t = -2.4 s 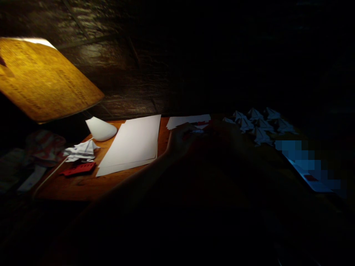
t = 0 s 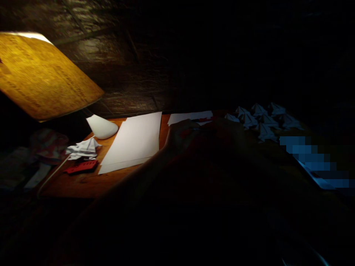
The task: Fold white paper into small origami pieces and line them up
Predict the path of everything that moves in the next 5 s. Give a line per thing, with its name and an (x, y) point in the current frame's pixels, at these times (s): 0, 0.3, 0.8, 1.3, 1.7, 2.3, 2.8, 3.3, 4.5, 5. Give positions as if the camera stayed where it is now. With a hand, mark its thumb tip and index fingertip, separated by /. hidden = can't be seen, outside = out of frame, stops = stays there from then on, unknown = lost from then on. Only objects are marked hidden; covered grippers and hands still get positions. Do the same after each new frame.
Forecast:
small white origami piece: (195, 129) (195, 129) (195, 135) (200, 130) (200, 136) hidden hidden (203, 132) (202, 136) (200, 137)
left hand: (200, 130)/(201, 130) (198, 133)/(200, 133) (198, 134)/(198, 138) (196, 130)/(198, 129) (198, 133)/(198, 135) (198, 133)/(196, 138) (196, 128)/(198, 126) (195, 129)/(197, 129) (195, 133)/(199, 132) (195, 135)/(196, 138)
right hand: (206, 133)/(201, 131) (205, 133)/(203, 135) (205, 134)/(206, 138) (205, 130)/(203, 130) (203, 134)/(200, 135) (203, 135)/(204, 140) (205, 129)/(207, 130) (205, 132)/(204, 132) (206, 134)/(200, 135) (204, 135)/(200, 139)

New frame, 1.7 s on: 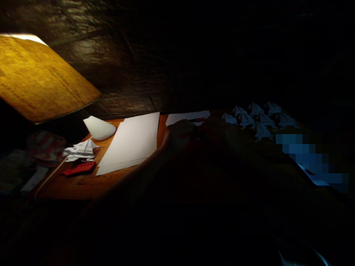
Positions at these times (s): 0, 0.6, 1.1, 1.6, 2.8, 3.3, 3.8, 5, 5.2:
small white origami piece: (197, 136) hidden hidden (200, 132) (199, 136) (198, 137) (196, 127) (203, 130) (201, 128)
left hand: (195, 133)/(196, 135) (195, 133)/(194, 138) (193, 128)/(195, 126) (193, 129)/(195, 129) (193, 133)/(196, 132) (193, 134)/(193, 138) (188, 128)/(191, 127) (202, 138)/(198, 133) (201, 135)/(198, 130)
right hand: (200, 133)/(198, 134) (201, 135)/(201, 139) (202, 129)/(204, 130) (203, 132)/(201, 132) (203, 134)/(198, 135) (201, 134)/(198, 138) (202, 127)/(201, 125) (206, 118)/(203, 123) (206, 119)/(205, 125)

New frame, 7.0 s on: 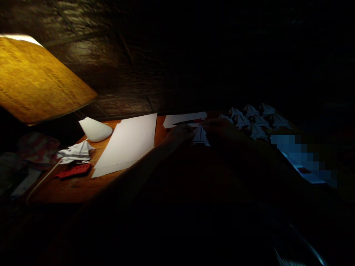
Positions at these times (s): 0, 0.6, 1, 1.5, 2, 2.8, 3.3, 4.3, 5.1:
small white origami piece: (200, 136) (199, 140) (194, 129) (194, 126) (195, 136) (200, 145) (198, 139) (190, 130) (191, 131)
left hand: (195, 136)/(192, 132) (196, 138)/(194, 132) (192, 131)/(188, 129) (193, 133)/(190, 128) (182, 128)/(183, 125) (199, 151)/(206, 143) (197, 142)/(205, 138) (193, 132)/(191, 129) (193, 133)/(194, 130)
right hand: (201, 127)/(201, 126) (200, 131)/(200, 128) (200, 130)/(203, 123) (200, 132)/(199, 123) (200, 141)/(201, 133) (211, 138)/(208, 137) (207, 140)/(206, 138) (200, 134)/(203, 137) (200, 135)/(203, 135)

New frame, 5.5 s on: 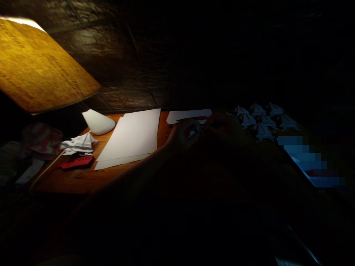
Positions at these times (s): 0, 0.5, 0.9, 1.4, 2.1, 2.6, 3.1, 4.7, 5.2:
small white origami piece: (195, 132) (194, 132) (193, 134) (204, 132) (203, 137) (204, 140) (207, 137) (243, 133) (243, 133)
left hand: (198, 134)/(199, 130) (198, 135)/(199, 132) (199, 138)/(199, 134) (204, 136)/(202, 136) (184, 126)/(186, 122) (199, 134)/(203, 131) (203, 142)/(206, 139) (235, 134)/(232, 133) (236, 131)/(231, 131)
right hand: (202, 127)/(205, 129) (202, 130)/(202, 129) (200, 134)/(202, 135) (209, 116)/(209, 123) (209, 131)/(210, 129) (224, 115)/(221, 118) (220, 114)/(215, 116) (168, 173)/(161, 159) (170, 168)/(166, 156)

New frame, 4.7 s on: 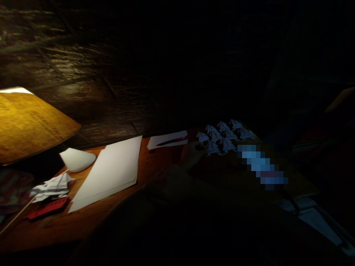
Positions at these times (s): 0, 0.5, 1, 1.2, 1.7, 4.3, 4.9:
white paper sheet: (113, 168) (113, 168) (113, 168) (113, 168) (119, 168) (114, 153) (172, 155)
left hand: (208, 151)/(206, 150) (209, 148)/(206, 148) (182, 138)/(180, 135) (142, 146)/(138, 142) (139, 158)/(125, 153) (111, 143)/(113, 145) (171, 153)/(169, 137)
right hand: (145, 201)/(138, 188) (148, 195)/(144, 184) (179, 149)/(176, 147) (179, 151)/(176, 150) (181, 153)/(179, 153) (178, 154)/(177, 154) (178, 140)/(177, 140)

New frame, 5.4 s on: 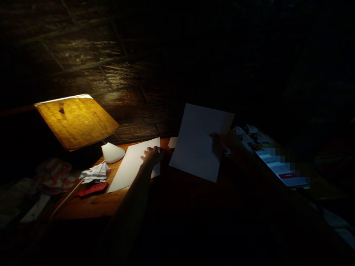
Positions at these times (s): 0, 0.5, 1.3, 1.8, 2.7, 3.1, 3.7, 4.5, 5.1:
white paper sheet: (201, 142) (201, 151) (197, 166) (192, 163) (194, 165) (197, 166) (195, 171) stops
left hand: (164, 151)/(159, 150) (164, 146)/(163, 142) (179, 144)/(179, 143) (171, 139)/(174, 139) (175, 142)/(176, 142) (173, 139)/(175, 141) (170, 136)/(174, 135) stops
right hand: (212, 135)/(216, 133) (209, 140)/(213, 139) (203, 148)/(207, 149) unknown

